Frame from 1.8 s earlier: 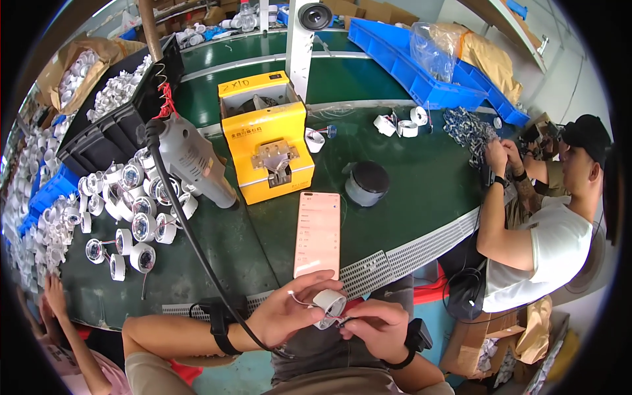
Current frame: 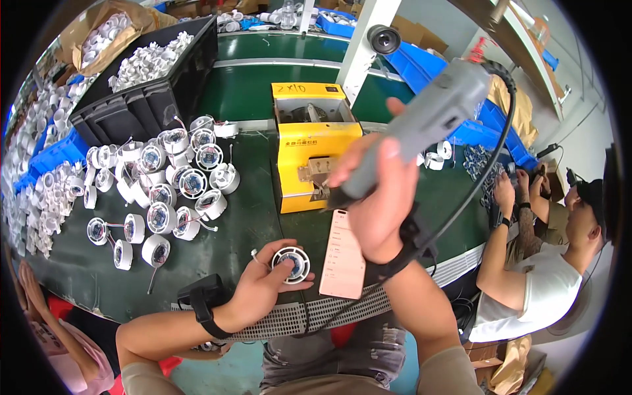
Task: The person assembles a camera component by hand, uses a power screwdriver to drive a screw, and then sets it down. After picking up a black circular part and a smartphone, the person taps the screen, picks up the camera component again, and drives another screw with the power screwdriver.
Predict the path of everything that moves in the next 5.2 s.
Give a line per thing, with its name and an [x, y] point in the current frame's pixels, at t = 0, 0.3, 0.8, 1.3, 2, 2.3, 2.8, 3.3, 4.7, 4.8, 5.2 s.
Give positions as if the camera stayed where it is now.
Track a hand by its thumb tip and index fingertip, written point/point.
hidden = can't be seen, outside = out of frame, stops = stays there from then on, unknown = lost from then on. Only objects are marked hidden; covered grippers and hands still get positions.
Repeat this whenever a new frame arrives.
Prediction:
white round camera housing with wires: [290, 265] [306, 245] [308, 244] [309, 239] [310, 240] [310, 239] [201, 188] stops
gray power screwdriver: [420, 126] [412, 118] [404, 119] [414, 155] [384, 182] [376, 188] [264, 160] stops
left hand: [290, 259]/[297, 244] [304, 241]/[308, 224] [305, 241]/[311, 224] [307, 234]/[311, 220] [309, 234]/[315, 221] [309, 234]/[316, 222] [193, 189]/[182, 154] [278, 244]/[277, 242] [319, 303]/[332, 254] [323, 307]/[338, 255] [302, 239]/[327, 247]
right hand: [365, 145]/[369, 112] [371, 118]/[371, 107] [364, 122]/[363, 110] [374, 161]/[372, 137] [352, 199]/[350, 171] [335, 211]/[337, 181] [351, 188]/[352, 152] [350, 170]/[348, 146] [341, 271]/[331, 270] [346, 272]/[337, 273] [340, 290]/[347, 290]

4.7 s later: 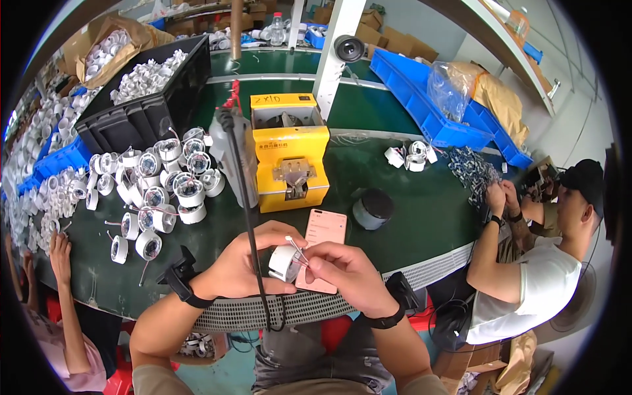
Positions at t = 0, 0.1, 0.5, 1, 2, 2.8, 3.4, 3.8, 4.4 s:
white round camera housing with wires: [285, 263] [288, 265] [285, 266] [292, 261] [275, 239] [283, 243] [286, 236] [292, 246] [295, 241]
left hand: [293, 295]/[302, 245] [295, 297]/[308, 245] [275, 231]/[302, 242] [282, 227]/[300, 232] [252, 215]/[285, 211] [268, 223]/[293, 215] [267, 223]/[290, 210] [278, 241]/[303, 215] [295, 249]/[301, 215]
right hand: [314, 263]/[306, 264] [319, 264]/[312, 267] [313, 283]/[320, 282] [317, 273]/[326, 272] [333, 300]/[346, 270] [302, 251]/[309, 249] [313, 256]/[320, 243] [306, 254]/[302, 243] [299, 244]/[302, 218]

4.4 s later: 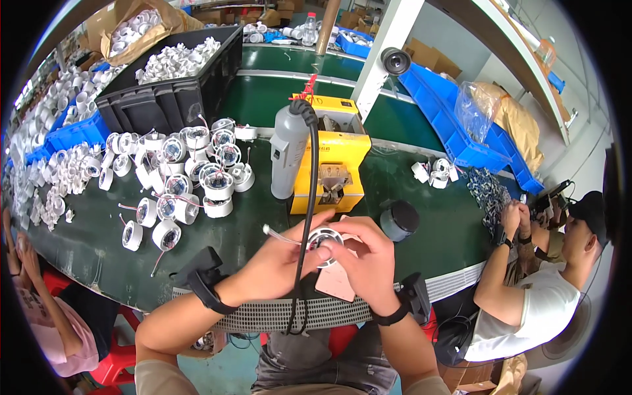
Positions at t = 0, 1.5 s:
white round camera housing with wires: [324, 246] [304, 239]
gray power screwdriver: [288, 151] [393, 169]
left hand: [326, 255]/[332, 221] [305, 233]/[311, 223]
right hand: [328, 249]/[333, 224] [360, 175]/[368, 156]

